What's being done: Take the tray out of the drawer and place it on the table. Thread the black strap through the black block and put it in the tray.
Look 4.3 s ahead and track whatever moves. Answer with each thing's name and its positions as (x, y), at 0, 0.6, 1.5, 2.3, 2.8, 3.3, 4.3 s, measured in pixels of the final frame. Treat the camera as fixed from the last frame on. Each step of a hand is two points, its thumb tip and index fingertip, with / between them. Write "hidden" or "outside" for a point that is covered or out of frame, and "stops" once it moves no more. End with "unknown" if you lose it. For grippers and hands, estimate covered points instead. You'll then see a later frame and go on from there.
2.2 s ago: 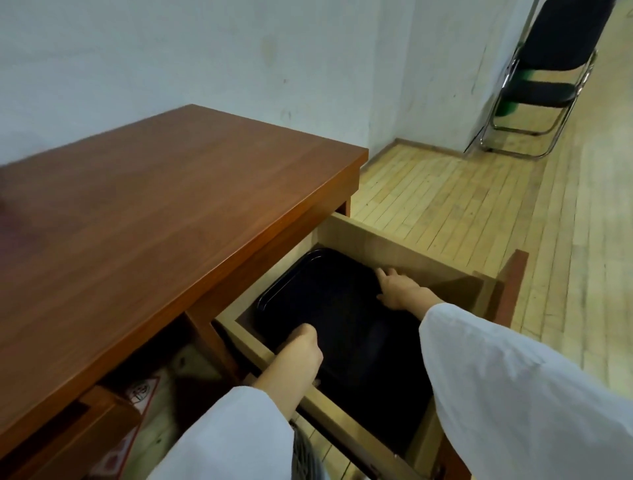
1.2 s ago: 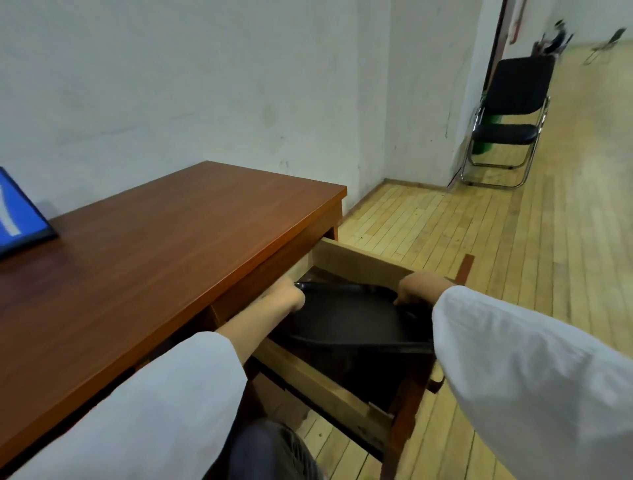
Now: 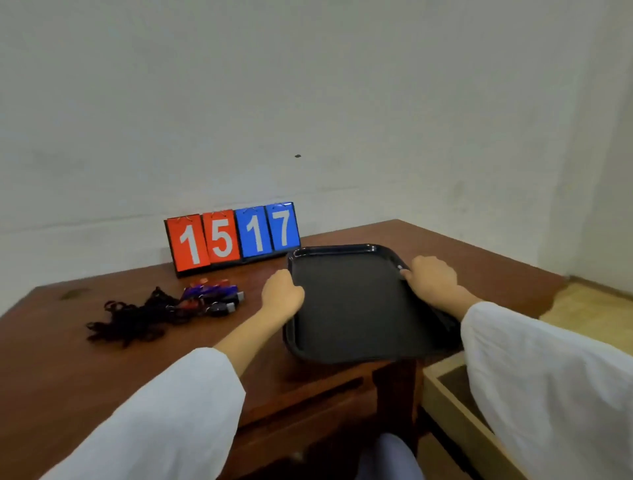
black plastic tray: (361, 302) (304, 297) stops
black whistle-like block with strap: (232, 298) (232, 298) (207, 283) (215, 262) (259, 234) (263, 235) (215, 268)
left hand: (294, 289)/(296, 288) (250, 302)/(247, 284) (220, 296)/(213, 292) (227, 288)/(223, 266) (146, 272)/(144, 271) (138, 293)/(142, 282) (207, 282)/(215, 280)
right hand: (403, 269)/(418, 280) (331, 265)/(343, 269) (227, 286)/(233, 286) (213, 277)/(215, 279) (278, 232)/(272, 238) (272, 236)/(274, 240) (235, 279)/(233, 279)

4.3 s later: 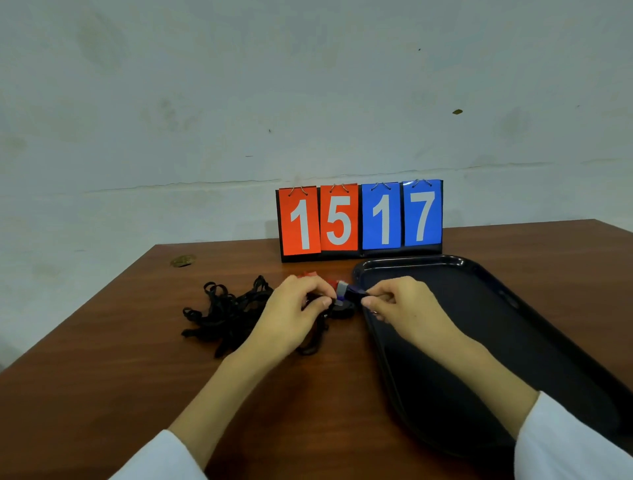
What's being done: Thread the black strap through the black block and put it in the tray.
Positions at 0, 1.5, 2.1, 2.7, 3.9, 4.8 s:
black whistle-like block with strap: (353, 294) (343, 330) (369, 253) (352, 303) (361, 285) (339, 297)
left hand: (327, 295)/(338, 295) (352, 311)/(347, 308) (341, 285)/(349, 305) (355, 302)/(355, 303) (356, 303)/(355, 316) (335, 289)/(341, 306)
right hand: (364, 295)/(360, 293) (352, 321)/(343, 314) (382, 265)/(375, 263) (363, 295)/(357, 288) (376, 284)/(370, 277) (354, 305)/(343, 305)

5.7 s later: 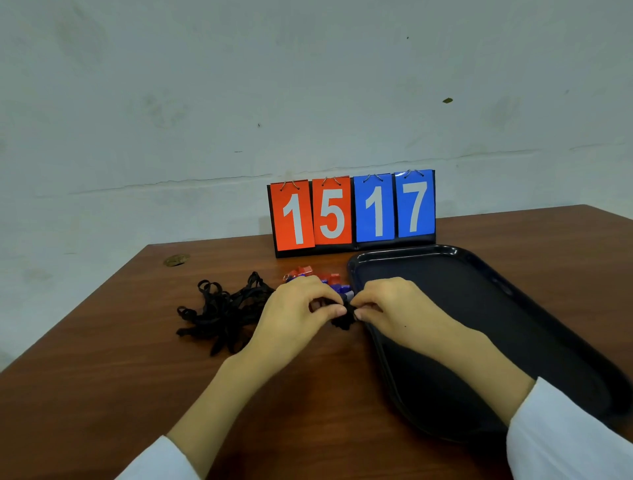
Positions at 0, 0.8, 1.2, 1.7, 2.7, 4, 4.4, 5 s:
black whistle-like block with strap: (340, 316) (328, 305) (326, 319) (337, 299) (338, 313) (334, 313) (390, 260) (387, 262)
left hand: (344, 305)/(347, 300) (318, 298)/(331, 290) (317, 305)/(326, 306) (323, 293)/(331, 287) (336, 306)/(339, 313) (324, 294)/(335, 298) (318, 295)/(319, 275) (328, 304)/(323, 291)
right hand: (349, 307)/(343, 301) (347, 306)/(335, 306) (334, 313)/(327, 304) (344, 294)/(342, 285) (338, 309)/(334, 300) (347, 339)/(347, 334) (396, 261)/(398, 265) (383, 269)/(395, 273)

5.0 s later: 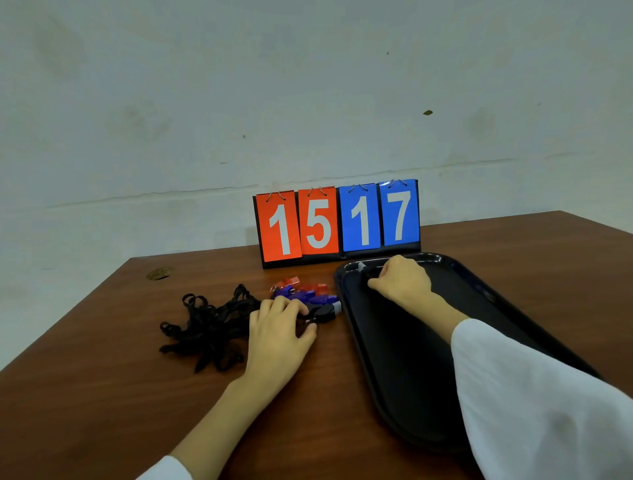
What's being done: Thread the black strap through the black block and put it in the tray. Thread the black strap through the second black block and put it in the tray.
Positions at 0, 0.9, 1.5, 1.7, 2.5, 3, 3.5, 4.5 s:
black whistle-like block with strap: (324, 313) (303, 307) (382, 239) (383, 244) (319, 261) (366, 241) (319, 317) (325, 294)
left hand: (315, 315)/(310, 302) (315, 302)/(319, 299) (217, 249)/(222, 248) (208, 241)/(221, 246) (320, 275)/(338, 286) (315, 298)/(325, 309) (307, 293)/(312, 291) (334, 322)/(327, 322)
right hand: (369, 278)/(381, 282) (312, 281)/(304, 303) (390, 235)/(379, 254) (392, 240)/(380, 257) (324, 266)/(311, 276) (366, 255)/(360, 254) (333, 311)/(327, 299) (341, 295)/(338, 285)

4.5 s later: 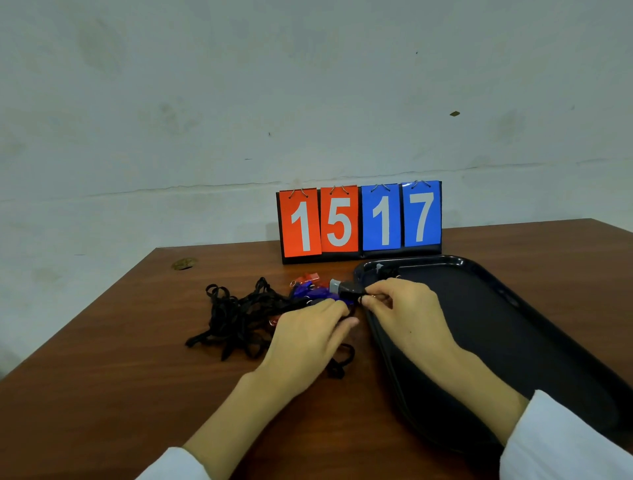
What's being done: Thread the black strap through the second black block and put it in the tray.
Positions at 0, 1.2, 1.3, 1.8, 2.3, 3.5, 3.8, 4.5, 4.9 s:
black whistle-like block with strap: (348, 291) (352, 276) (359, 277) (347, 327) (339, 303) (335, 336) (327, 321) (352, 292) (344, 324)
left hand: (357, 318)/(348, 319) (340, 302)/(345, 319) (348, 308)/(350, 325) (346, 317)/(349, 314) (334, 298)/(348, 305) (349, 312)/(346, 319) (331, 293)/(328, 308) (341, 308)/(347, 310) (344, 311)/(343, 306)
right hand: (363, 293)/(360, 282) (368, 286)/(361, 285) (375, 285)/(370, 281) (356, 317)/(346, 311) (355, 306)/(346, 305) (346, 330)/(336, 322) (344, 324)/(336, 322) (368, 295)/(365, 293) (352, 310)/(343, 305)

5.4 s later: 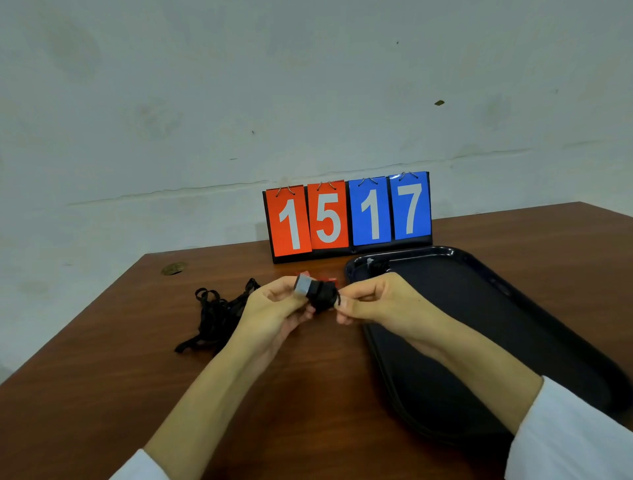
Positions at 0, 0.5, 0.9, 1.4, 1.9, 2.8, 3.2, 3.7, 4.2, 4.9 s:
black whistle-like block with strap: (319, 293) (335, 276) (326, 287) (333, 293) (329, 296) (335, 292) (335, 301) (334, 302) (342, 309) (351, 286)
left hand: (311, 294)/(318, 285) (324, 296)/(321, 272) (312, 286)/(314, 270) (323, 299)/(319, 291) (314, 293)/(325, 295) (321, 298)/(327, 291) (317, 308)/(331, 300) (312, 297)/(324, 300) (330, 302)/(342, 300) (319, 288)/(312, 257)
right hand: (335, 303)/(327, 310) (341, 295)/(331, 298) (332, 304)/(322, 309) (333, 311)/(325, 316) (332, 314)/(321, 320) (336, 306)/(328, 314) (340, 308)/(340, 319) (338, 305)/(341, 319) (343, 306)/(350, 321) (359, 293)/(352, 306)

